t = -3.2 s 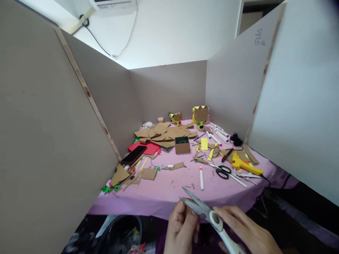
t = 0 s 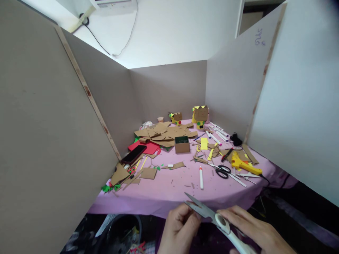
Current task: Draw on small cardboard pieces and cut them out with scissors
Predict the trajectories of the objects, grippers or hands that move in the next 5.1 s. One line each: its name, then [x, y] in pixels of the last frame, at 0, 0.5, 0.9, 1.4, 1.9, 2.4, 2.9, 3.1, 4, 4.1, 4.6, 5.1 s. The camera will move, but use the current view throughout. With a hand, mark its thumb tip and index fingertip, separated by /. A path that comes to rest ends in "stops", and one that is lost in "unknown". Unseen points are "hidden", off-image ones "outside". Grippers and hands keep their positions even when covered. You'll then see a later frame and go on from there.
white-handled scissors: hidden [223, 225] [218, 210] [212, 192] [217, 191] [220, 174] [209, 175] [209, 173] [212, 179] stops
small rounded cardboard strip: [197, 215] [198, 216] [200, 213] [204, 216] [200, 212] [197, 206] [198, 204] [199, 205] [204, 214] [204, 215] [205, 216] [201, 209]
left hand: [202, 209]/[205, 222] [203, 212]/[207, 224] [203, 210]/[202, 222] [209, 214]/[205, 220] [209, 215]/[205, 220] [202, 208]/[200, 210] [201, 206]/[199, 210] [203, 206]/[198, 209] [200, 208]/[195, 218] [200, 209]/[195, 218] [187, 200]/[198, 197] [198, 207]/[194, 219]

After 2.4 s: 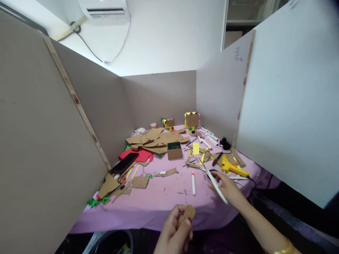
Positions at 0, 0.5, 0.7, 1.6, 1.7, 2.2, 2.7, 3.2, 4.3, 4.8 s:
white-handled scissors: [212, 180] [201, 181] [201, 180] [201, 185] [201, 185] [201, 185] [201, 185] [201, 185] [212, 182] [206, 208]
small rounded cardboard strip: [188, 214] [190, 213] [191, 214] [194, 222] [194, 224] [195, 224] [191, 218] [190, 219] [181, 225] [183, 227]
left hand: [193, 216]/[192, 219] [192, 214]/[191, 219] [194, 214]/[190, 219] [190, 216]/[186, 228] [189, 217]/[186, 228] [177, 210]/[189, 205] [188, 216]/[185, 230] [191, 215]/[190, 226] [184, 214]/[183, 219] [184, 215]/[184, 220]
right hand: [207, 183]/[210, 175] [202, 185]/[202, 180] [202, 184]/[200, 190] [202, 220]/[207, 236] [202, 224]/[207, 244] [201, 225]/[208, 253] [203, 224]/[200, 247] [200, 230]/[205, 253] [216, 193]/[213, 187] [210, 219]/[204, 215]

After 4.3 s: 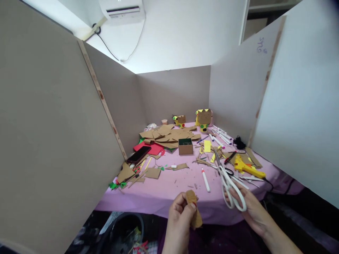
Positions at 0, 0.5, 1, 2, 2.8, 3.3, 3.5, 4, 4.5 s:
white-handled scissors: [224, 176] [218, 198] [219, 219] [218, 219] [218, 221] [214, 201] [211, 204] [219, 198] [227, 194]
small rounded cardboard strip: [194, 210] [196, 211] [194, 204] [196, 211] [200, 210] [200, 214] [201, 215] [206, 212] [211, 208]
left hand: [197, 200]/[195, 205] [197, 201]/[197, 206] [199, 203]/[201, 215] [202, 207]/[203, 216] [202, 205]/[201, 217] [202, 201]/[202, 203] [202, 202]/[200, 203] [203, 204]/[195, 210] [195, 197]/[195, 196]
right hand: [228, 187]/[224, 182] [222, 208]/[216, 205] [219, 244]/[213, 210] [224, 240]/[214, 210] [221, 243]/[213, 214] [212, 222]/[206, 200] [207, 221]/[201, 201] [209, 217]/[211, 202] [216, 209]/[219, 194]

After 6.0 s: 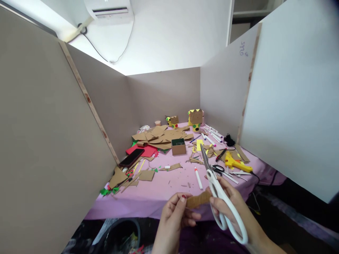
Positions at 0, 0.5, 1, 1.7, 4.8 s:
white-handled scissors: [213, 183] [214, 187] [210, 203] [214, 189] hidden
small rounded cardboard strip: [199, 200] [193, 204] [186, 204] [205, 223] [198, 224]
left hand: [186, 195]/[190, 198] [195, 199]/[190, 209] [189, 199]/[182, 207] [209, 217]/[203, 223] [198, 206]/[197, 217]
right hand: [206, 197]/[208, 182] [208, 203]/[208, 195] [210, 229]/[203, 201] [204, 207]/[205, 190] unknown

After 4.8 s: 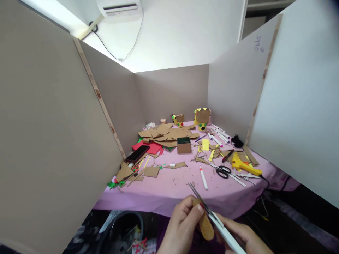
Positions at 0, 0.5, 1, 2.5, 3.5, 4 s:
white-handled scissors: hidden hidden [223, 207] [215, 215] [214, 217] [214, 192]
small rounded cardboard strip: [204, 222] [202, 223] [196, 215] [197, 206] [202, 206] [206, 216]
left hand: [205, 205]/[203, 216] [205, 208]/[201, 219] [203, 204]/[198, 213] [200, 201]/[204, 209] [202, 199]/[202, 214] [219, 215]/[210, 227]

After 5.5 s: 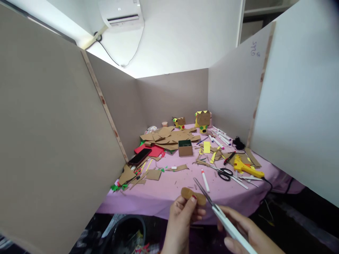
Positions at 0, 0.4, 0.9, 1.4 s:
white-handled scissors: [218, 213] [213, 172] [208, 171] [208, 171]
small rounded cardboard strip: [193, 197] [189, 179] [199, 152] [203, 132]
left hand: [198, 195]/[198, 200] [190, 178]/[191, 184] [199, 151]/[200, 158] [201, 131]/[200, 134]
right hand: [222, 227]/[213, 202] [214, 177]/[213, 171] [206, 153]/[204, 156] [206, 132]/[205, 134]

